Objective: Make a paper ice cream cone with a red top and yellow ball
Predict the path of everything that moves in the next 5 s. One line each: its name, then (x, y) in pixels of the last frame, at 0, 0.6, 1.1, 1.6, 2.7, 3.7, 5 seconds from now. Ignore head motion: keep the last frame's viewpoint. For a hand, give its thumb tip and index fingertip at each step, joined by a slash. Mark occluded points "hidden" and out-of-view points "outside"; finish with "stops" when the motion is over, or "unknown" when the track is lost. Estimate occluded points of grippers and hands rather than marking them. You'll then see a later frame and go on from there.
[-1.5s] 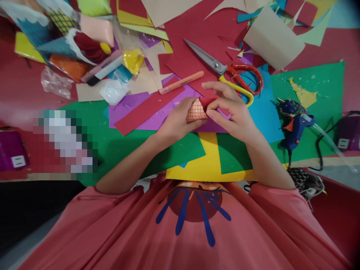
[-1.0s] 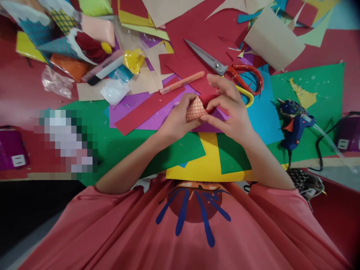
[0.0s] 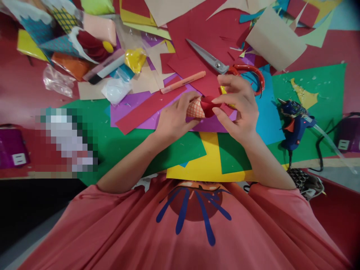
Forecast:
left hand: (200, 118)/(197, 97) (205, 120)/(202, 102) (206, 121)/(203, 104) (211, 123)/(207, 110) (202, 116)/(195, 99) (198, 115)/(205, 99) (206, 118)/(208, 96)
right hand: (214, 110)/(208, 103) (209, 108)/(207, 111) (209, 110)/(209, 115) (209, 113)/(208, 119) (212, 117)/(206, 111) (208, 108)/(206, 108) (215, 105)/(212, 103)

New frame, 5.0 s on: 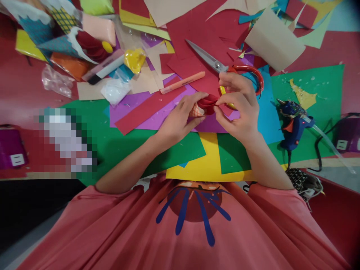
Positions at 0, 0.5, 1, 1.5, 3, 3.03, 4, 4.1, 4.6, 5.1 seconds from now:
right hand: (215, 106)/(212, 103) (216, 108)/(212, 107) (215, 106)/(212, 106) (212, 109)/(210, 109) (208, 113)/(205, 116) (207, 114)/(204, 116) (206, 113)/(205, 116) (208, 111)/(206, 114) (209, 108)/(210, 114) (209, 107)/(206, 114)

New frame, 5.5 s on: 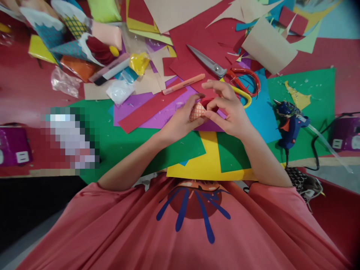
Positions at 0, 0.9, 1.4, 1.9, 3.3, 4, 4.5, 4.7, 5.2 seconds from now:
left hand: (208, 117)/(206, 99) (206, 119)/(202, 97) (206, 116)/(200, 96) (205, 117)/(199, 95) (207, 116)/(201, 94) (202, 121)/(207, 100) (202, 121)/(207, 102) stops
right hand: (203, 113)/(207, 116) (208, 109)/(208, 110) (205, 112)/(205, 114) (204, 113)/(203, 115) unknown

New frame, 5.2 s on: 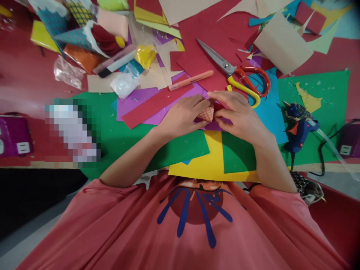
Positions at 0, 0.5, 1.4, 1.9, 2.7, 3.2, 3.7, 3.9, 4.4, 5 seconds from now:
left hand: (206, 121)/(212, 103) (206, 122)/(212, 103) (208, 120)/(219, 113) (209, 121)/(216, 113) (209, 122)/(213, 117) (206, 117)/(213, 109) (208, 120)/(213, 98) (207, 117)/(212, 97) (203, 116)/(208, 98) (198, 114)/(206, 98)
right hand: (214, 117)/(213, 122) (214, 118)/(215, 122) (218, 110)/(219, 114) (219, 110)/(218, 113) (219, 108)/(218, 113) (219, 110)/(216, 109) (220, 108)/(220, 110) (220, 108)/(219, 109) (219, 108)/(218, 111) (217, 109)/(215, 112)

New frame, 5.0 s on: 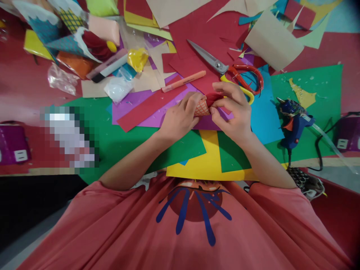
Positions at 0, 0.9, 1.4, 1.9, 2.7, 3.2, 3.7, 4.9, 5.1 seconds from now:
paper ice cream cone with red top: (205, 105) (204, 102) (205, 102) (203, 102) (204, 105) (203, 104) (201, 102) (200, 113) (197, 115)
left hand: (194, 114)/(201, 98) (198, 111)/(203, 92) (198, 112)/(203, 94) (206, 113)/(204, 92) (210, 113)/(209, 99) (209, 115)/(207, 94) (204, 112)/(198, 91) (206, 114)/(206, 93) (203, 110)/(206, 94)
right hand: (211, 109)/(209, 111) (206, 111)/(208, 110) (206, 112)/(208, 114) (222, 104)/(218, 101) (210, 111)/(208, 113) (209, 113)/(210, 113) (216, 109)/(212, 99) (195, 128)/(198, 122) (192, 136)/(196, 117)

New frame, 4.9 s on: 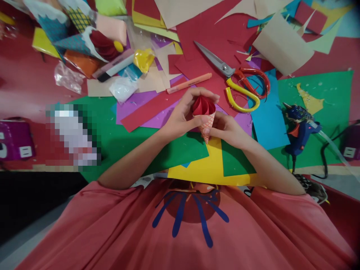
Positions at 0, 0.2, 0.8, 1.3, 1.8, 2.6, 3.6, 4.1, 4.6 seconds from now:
paper ice cream cone with red top: (205, 117) (202, 118) (205, 118) (203, 119) (204, 120) (209, 115) (212, 109) (210, 110) (209, 106)
yellow clay in clear plastic bag: (143, 60) (143, 60) (143, 60) (143, 60) (143, 60) (143, 60) (148, 62) (154, 65) (191, 101)
left hand: (211, 118)/(212, 97) (209, 114)/(212, 98) (206, 116)/(215, 98) (204, 115)/(214, 98) (197, 100)/(202, 102) (202, 116)/(200, 97) (166, 75)/(158, 52) (161, 75)/(152, 51) (192, 96)/(196, 96)
right hand: (200, 132)/(202, 125) (196, 139)/(200, 120) (197, 138)/(196, 120) (197, 136)/(196, 122) (195, 136)/(203, 117) (197, 129)/(205, 109) (205, 116)/(209, 103) (207, 110)/(214, 90) (204, 111)/(214, 87)

